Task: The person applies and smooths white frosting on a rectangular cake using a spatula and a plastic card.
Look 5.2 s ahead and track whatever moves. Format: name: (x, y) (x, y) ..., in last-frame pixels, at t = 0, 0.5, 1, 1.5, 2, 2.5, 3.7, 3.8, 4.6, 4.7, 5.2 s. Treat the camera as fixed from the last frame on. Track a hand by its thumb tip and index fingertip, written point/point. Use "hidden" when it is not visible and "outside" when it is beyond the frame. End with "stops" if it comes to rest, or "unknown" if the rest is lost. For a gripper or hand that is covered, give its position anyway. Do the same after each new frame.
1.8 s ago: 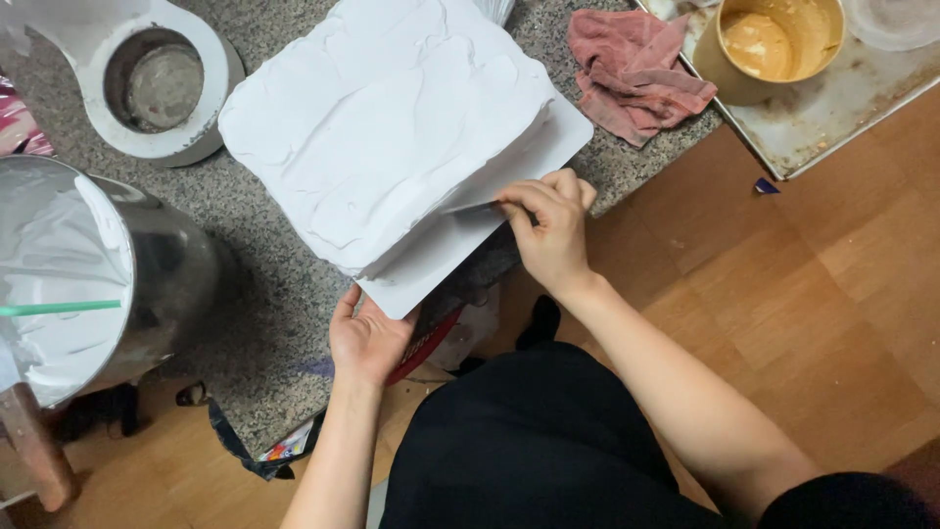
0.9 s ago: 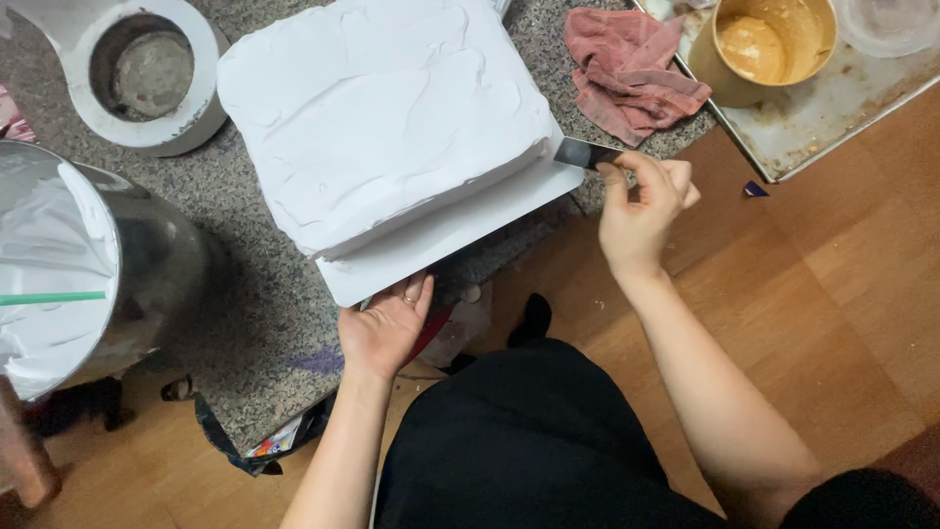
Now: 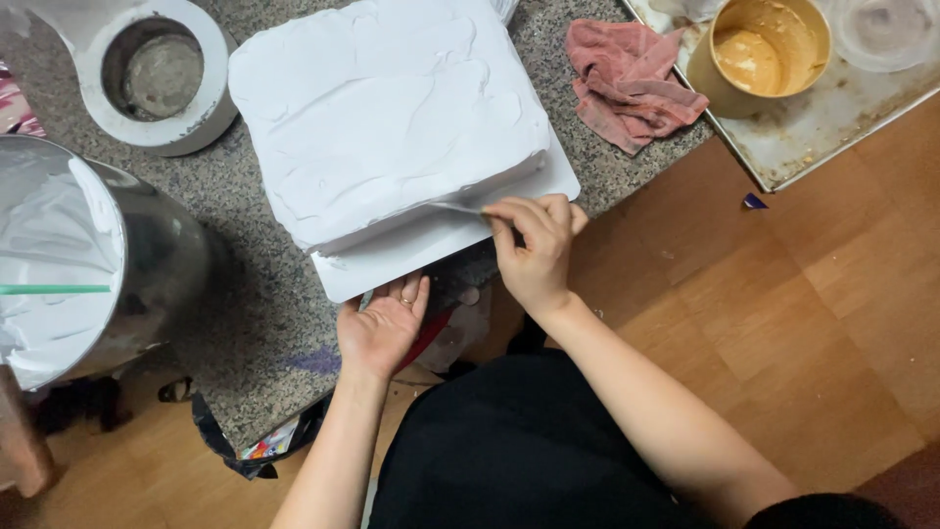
black plastic card: (460, 207) (511, 212) (571, 174) (485, 191) (467, 209) (524, 214) (571, 189) (585, 165) (544, 83) (534, 93) (502, 171)
left hand: (353, 283)/(378, 263) (352, 281)/(380, 263) (349, 282)/(381, 262) (352, 285)/(375, 263) (355, 284)/(375, 265) (353, 286)/(375, 265) (322, 278)/(358, 251) (319, 279)/(354, 253) (310, 287)/(345, 262) (316, 289)/(347, 265) (362, 294)/(391, 276)
right hand: (486, 212)/(481, 210) (534, 212)/(531, 216) (586, 183)/(596, 185) (512, 195)/(515, 192) (495, 216)/(493, 215) (546, 217)/(548, 219) (594, 198)/(606, 182) (603, 175)/(634, 150) (550, 116)/(551, 114) (538, 123)/(539, 120) (509, 207)/(512, 199)

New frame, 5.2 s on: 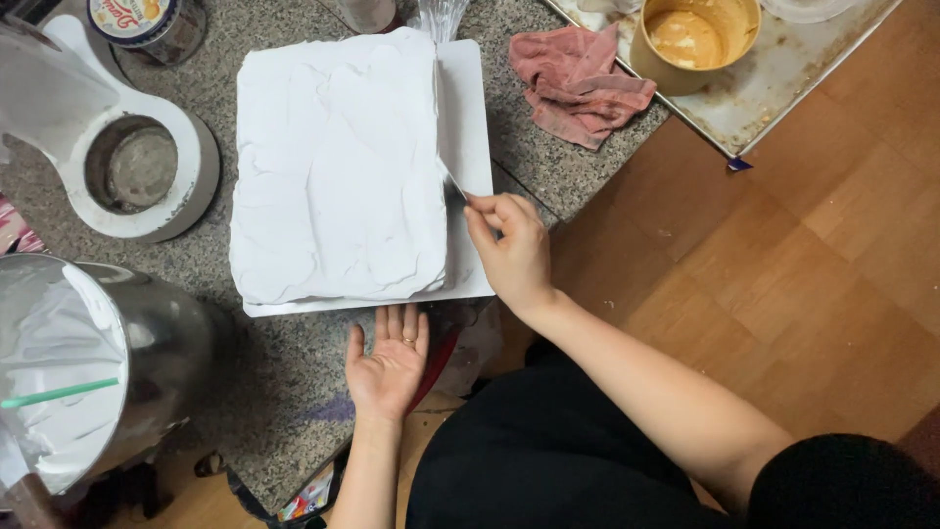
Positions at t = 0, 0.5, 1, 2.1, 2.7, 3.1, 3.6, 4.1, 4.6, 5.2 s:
white frosted rectangular cake on board: (350, 170) (346, 166) (359, 157) (359, 157) (355, 156) (351, 164) (340, 189) (352, 194) (348, 191) (337, 192)
black plastic card: (454, 182) (525, 259) (273, 342) (110, 232) (545, 150) (591, 162) (519, 127) (501, 140) (498, 159) (484, 192)
left hand: (352, 326)/(375, 304) (368, 315)/(396, 287) (361, 339)/(385, 313) (326, 414)/(342, 384) (289, 300)/(321, 271) (295, 312)/(331, 282) (336, 323)/(384, 298) (360, 318)/(406, 297) stops
right hand: (468, 215)/(470, 207) (546, 279)/(551, 264) (321, 343)/(286, 304) (116, 221)/(129, 215) (561, 194)/(573, 194) (599, 189)/(609, 199) (525, 160)/(531, 161) (511, 173)/(515, 175) (503, 190)/(505, 186) (490, 223)/(492, 220)

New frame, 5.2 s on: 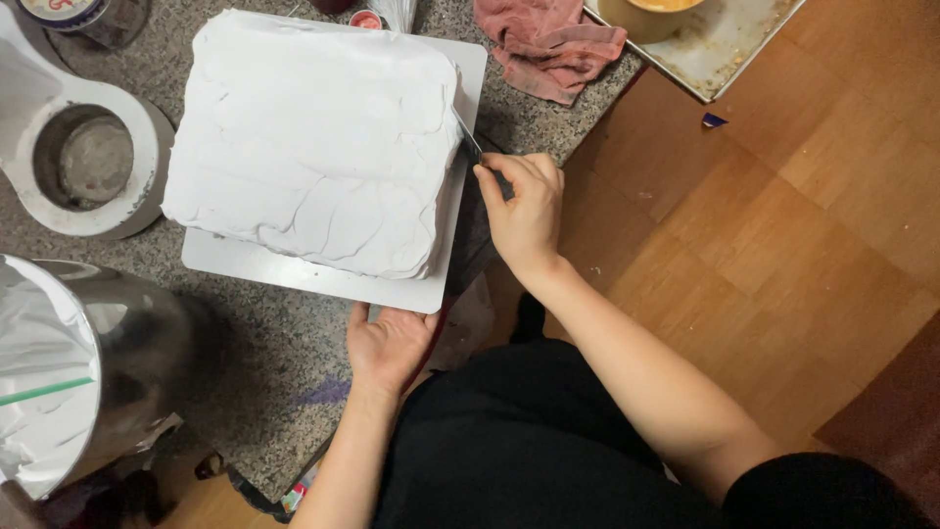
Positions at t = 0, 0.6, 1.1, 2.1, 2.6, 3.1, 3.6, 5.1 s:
white frosted rectangular cake on board: (319, 150) (319, 147) (317, 145) (341, 118) (339, 117) (339, 117) (313, 151) (355, 143)
black plastic card: (467, 137) (461, 179) (464, 220) (26, 277) (45, 267) (101, 244) (66, 157) (373, 267)
left hand: (357, 285)/(397, 257) (365, 277)/(402, 253) (375, 269)/(411, 246) (363, 286)/(390, 270) (353, 292)/(390, 256) (347, 290)/(385, 254) (337, 288)/(362, 262) (330, 279)/(358, 259)
right hand: (476, 169)/(478, 165) (474, 209)/(474, 201) (478, 243)/(476, 235) (100, 314)/(32, 290) (23, 246)/(46, 241) (87, 222)/(104, 224) (46, 166)/(104, 99) (390, 260)/(387, 262)

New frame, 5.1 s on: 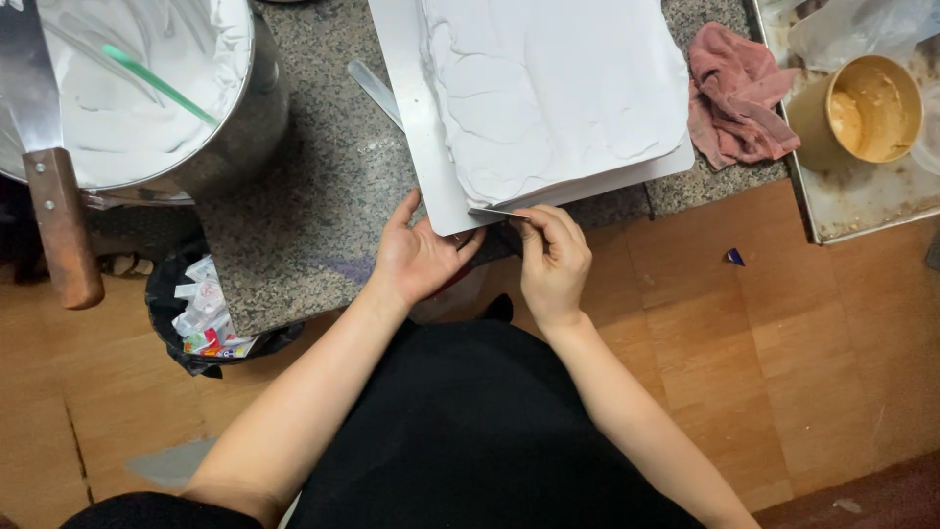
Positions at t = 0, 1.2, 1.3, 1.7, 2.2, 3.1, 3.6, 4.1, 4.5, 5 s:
black plastic card: (496, 210) (487, 202) (494, 199) (609, 196) (484, 203) (501, 214) (635, 189) (505, 221) (501, 194) (642, 214)
left hand: (414, 186)/(457, 188) (401, 183)/(443, 187) (400, 183)/(441, 187) (394, 181)/(434, 184) (399, 180)/(437, 185) (402, 180)/(445, 186) (392, 177)/(433, 181) (398, 179)/(439, 185) (395, 180)/(435, 183) (391, 178)/(432, 180)
right hand: (517, 215)/(512, 215) (505, 209)/(505, 207) (510, 205)/(512, 204) (611, 209)/(616, 211) (506, 208)/(503, 205) (524, 219)/(517, 214) (639, 200)/(644, 202) (525, 228)/(519, 224) (519, 205)/(522, 202) (652, 226)/(654, 230)

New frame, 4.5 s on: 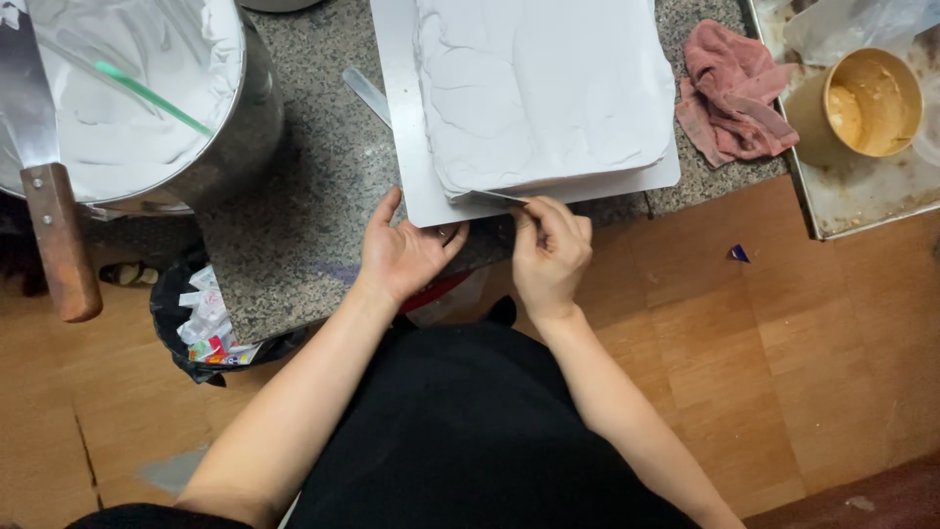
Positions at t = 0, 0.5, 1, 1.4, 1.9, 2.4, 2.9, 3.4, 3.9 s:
white frosted rectangular cake on board: (536, 82) (532, 80) (533, 85) (533, 87) (542, 63) (518, 49) (518, 49) (521, 49) (535, 67)
black plastic card: (496, 197) (639, 213) (541, 190) (738, 218) (580, 137) outside outside outside (847, 137)
left hand: (393, 185)/(432, 187) (389, 183)/(429, 184) (381, 182)/(423, 181) (375, 180)/(418, 177) (387, 194)/(429, 191) (381, 230)/(414, 219) (376, 226)/(407, 210) (386, 152)/(431, 150) (421, 184)/(485, 190)
right hand: (516, 207)/(518, 204) (650, 225)/(652, 228) (559, 203)/(561, 201) (742, 233)/(746, 236) (593, 162)/(595, 155) outside outside (695, 6)/outside (823, 180)/(823, 191)

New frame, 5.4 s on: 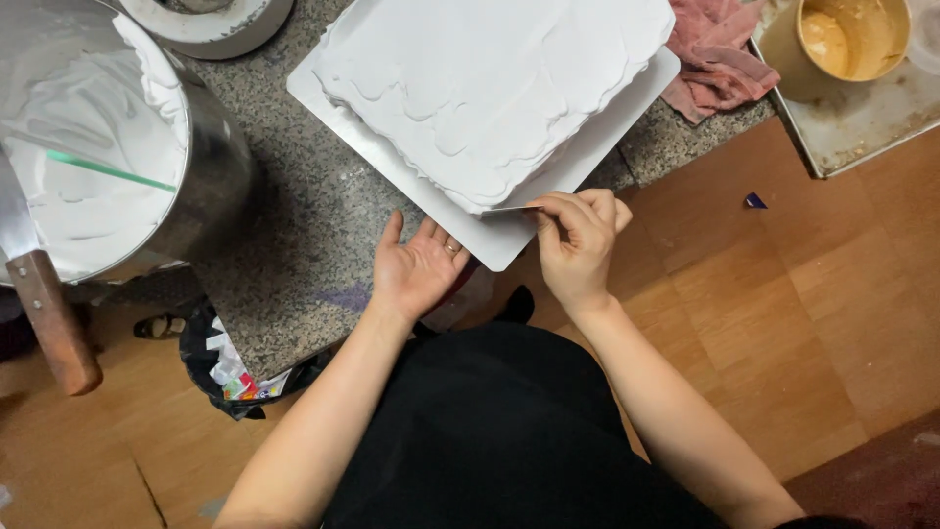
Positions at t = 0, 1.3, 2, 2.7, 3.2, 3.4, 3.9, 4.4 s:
white frosted rectangular cake on board: (488, 85) (505, 59) (505, 59) (481, 73) stops
black plastic card: (504, 210) (385, 36) (192, 46) (758, 109) (674, 115) (662, 109) (639, 119) (621, 125)
left hand: (392, 206)/(437, 198) (397, 229)/(442, 212) (358, 247)/(401, 221) (361, 195)/(407, 197) (355, 198)/(401, 194) (359, 199)/(406, 193) stops
right hand: (526, 205)/(525, 206) (420, 75)/(421, 68) (215, 36)/(232, 46) (746, 148)/(747, 157) (658, 147)/(661, 153) (647, 138)/(648, 145) (626, 139)/(625, 148) (601, 155)/(599, 164)

